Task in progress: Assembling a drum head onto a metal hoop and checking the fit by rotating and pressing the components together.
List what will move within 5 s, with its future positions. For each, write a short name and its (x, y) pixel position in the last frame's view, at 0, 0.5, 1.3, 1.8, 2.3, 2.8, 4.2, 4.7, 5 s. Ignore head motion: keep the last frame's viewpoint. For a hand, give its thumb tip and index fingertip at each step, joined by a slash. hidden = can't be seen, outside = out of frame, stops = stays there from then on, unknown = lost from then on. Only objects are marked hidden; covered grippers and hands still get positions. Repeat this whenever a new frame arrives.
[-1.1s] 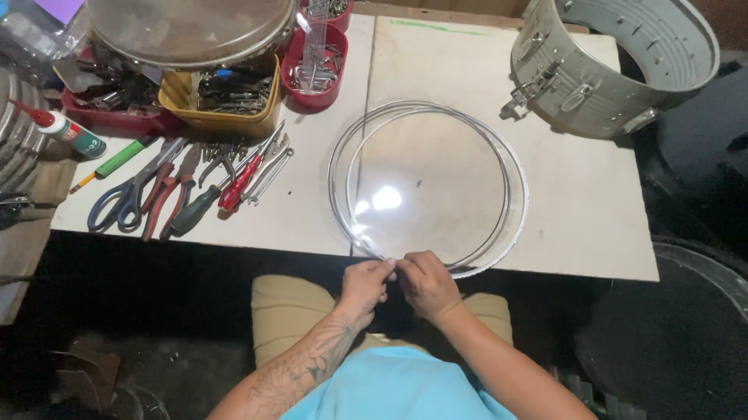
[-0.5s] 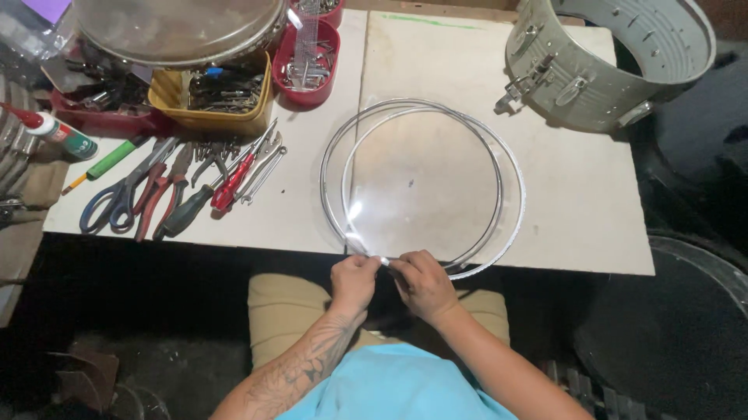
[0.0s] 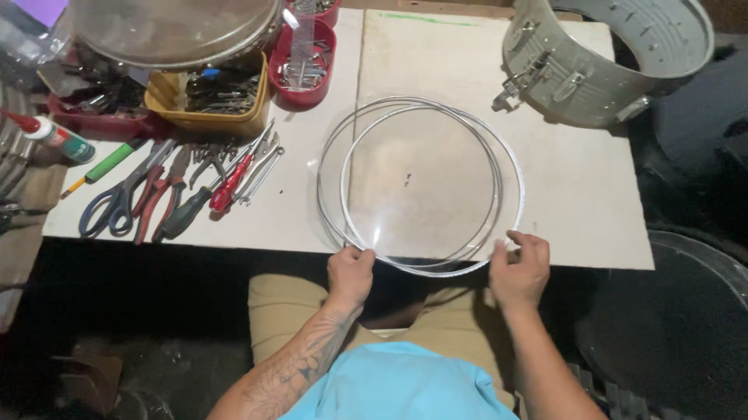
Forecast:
clear drum head with thin rim: (407, 182) (419, 179) (433, 189) stops
left hand: (369, 253)/(369, 260) (377, 241)/(375, 250) (377, 262)/(376, 266) (384, 254)/(383, 259) (381, 255)/(378, 260) (382, 257)/(378, 263) (386, 258)/(390, 269) stops
right hand: (499, 243)/(509, 235) (501, 213)/(488, 222) (507, 237)/(523, 237) (519, 232)/(532, 237) (504, 237)/(518, 239) (502, 240)/(517, 242) (507, 237)/(524, 240) stops

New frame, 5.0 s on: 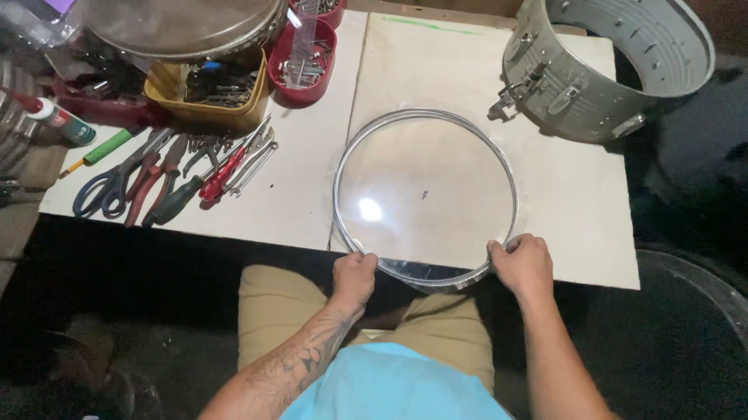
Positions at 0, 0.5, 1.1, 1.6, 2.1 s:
left hand: (371, 261)/(372, 270) (381, 257)/(377, 276) (385, 264)/(388, 276) (390, 267)/(389, 281) (385, 262)/(391, 280)
right hand: (491, 247)/(510, 253) (388, 281)/(389, 308) (397, 266)/(391, 281) (402, 264)/(397, 280) (404, 264)/(401, 282)

